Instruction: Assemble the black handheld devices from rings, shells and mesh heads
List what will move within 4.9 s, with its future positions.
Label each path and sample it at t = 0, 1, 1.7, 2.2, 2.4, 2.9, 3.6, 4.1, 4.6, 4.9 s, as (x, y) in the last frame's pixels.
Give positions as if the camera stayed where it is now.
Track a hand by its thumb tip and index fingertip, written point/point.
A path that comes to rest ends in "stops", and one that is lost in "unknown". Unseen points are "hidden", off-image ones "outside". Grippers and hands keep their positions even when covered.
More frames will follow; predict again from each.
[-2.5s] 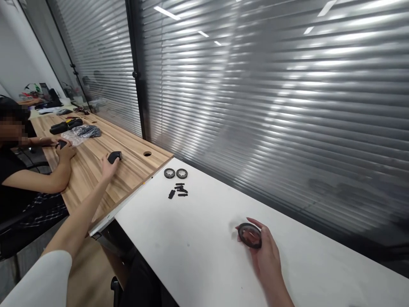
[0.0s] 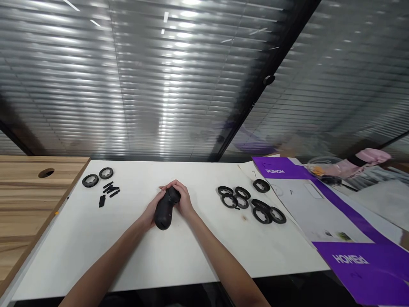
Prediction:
black handheld device body: (166, 208) (168, 205) (166, 207) (164, 208) (164, 208) (167, 207) (164, 208) (158, 192) (154, 191) (154, 192)
right hand: (171, 184)/(169, 189) (175, 184)/(167, 183) (172, 186)/(163, 189) (171, 188)/(167, 193) (171, 188)/(167, 192) (172, 184)/(164, 189) (170, 188)/(163, 192) (170, 178)/(165, 182) (163, 183)/(163, 184) (162, 187)/(162, 182)

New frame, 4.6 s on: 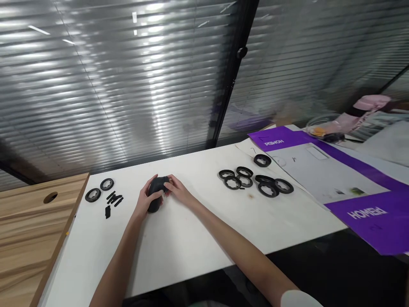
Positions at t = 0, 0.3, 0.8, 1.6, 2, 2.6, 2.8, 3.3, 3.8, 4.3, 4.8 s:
black handheld device body: (156, 192) (156, 193) (156, 193) (156, 195) (158, 195) (159, 188) (161, 189) (164, 193) (164, 196) (163, 190) (163, 190)
left hand: (163, 190)/(158, 175) (163, 192)/(160, 177) (165, 194)/(162, 186) (161, 187)/(160, 187) (164, 189)/(161, 186) (170, 193)/(158, 176) (171, 195)/(160, 177) (173, 201)/(160, 183) (171, 203)/(157, 186) (172, 196)/(154, 176) unknown
right hand: (163, 182)/(164, 183) (163, 186)/(163, 181) (164, 186)/(161, 180) (163, 187)/(160, 176) (166, 183)/(161, 180) (167, 180)/(160, 180) (169, 179)/(161, 185) (169, 194)/(163, 180) (157, 210)/(161, 184) (156, 203)/(161, 181) (157, 204)/(163, 182)

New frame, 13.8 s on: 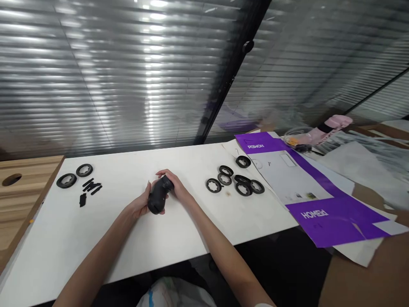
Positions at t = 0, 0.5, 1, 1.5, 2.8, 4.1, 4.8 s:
black handheld device body: (159, 194) (162, 197) (161, 197) (156, 196) (150, 193) (146, 181) (141, 180)
left hand: (151, 177)/(166, 185) (161, 180)/(167, 179) (166, 188)/(166, 177) (161, 187)/(163, 175) (155, 189)/(153, 169) (149, 171)/(148, 166) (141, 166)/(146, 173)
right hand: (165, 172)/(156, 176) (168, 180)/(156, 174) (163, 171)/(154, 179) (158, 173)/(148, 172) (152, 168)/(146, 180) (150, 167)/(151, 166) (147, 172)/(148, 163)

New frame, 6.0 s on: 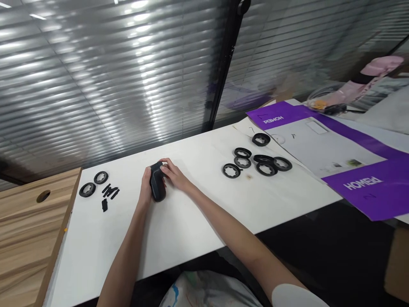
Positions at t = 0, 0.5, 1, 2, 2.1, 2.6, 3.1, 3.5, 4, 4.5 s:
black handheld device body: (157, 181) (163, 177) (159, 169) (160, 171) (163, 174) (164, 175) (167, 171) (168, 168) (172, 162) (174, 163)
left hand: (150, 165)/(160, 169) (161, 171)/(158, 171) (159, 170)/(156, 162) (161, 173)/(160, 168) (162, 173)/(161, 169) (165, 176)/(164, 168) (163, 171)/(166, 167) (161, 170)/(159, 164) (171, 175)/(164, 168) (175, 176)/(168, 166)
right hand: (160, 166)/(158, 164) (160, 164)/(159, 164) (159, 168)/(165, 174) (157, 172)/(160, 177) (157, 171)/(160, 179) (159, 167)/(163, 173) (169, 152)/(162, 170) (172, 150)/(164, 167) (178, 150)/(166, 156) (179, 150)/(167, 157)

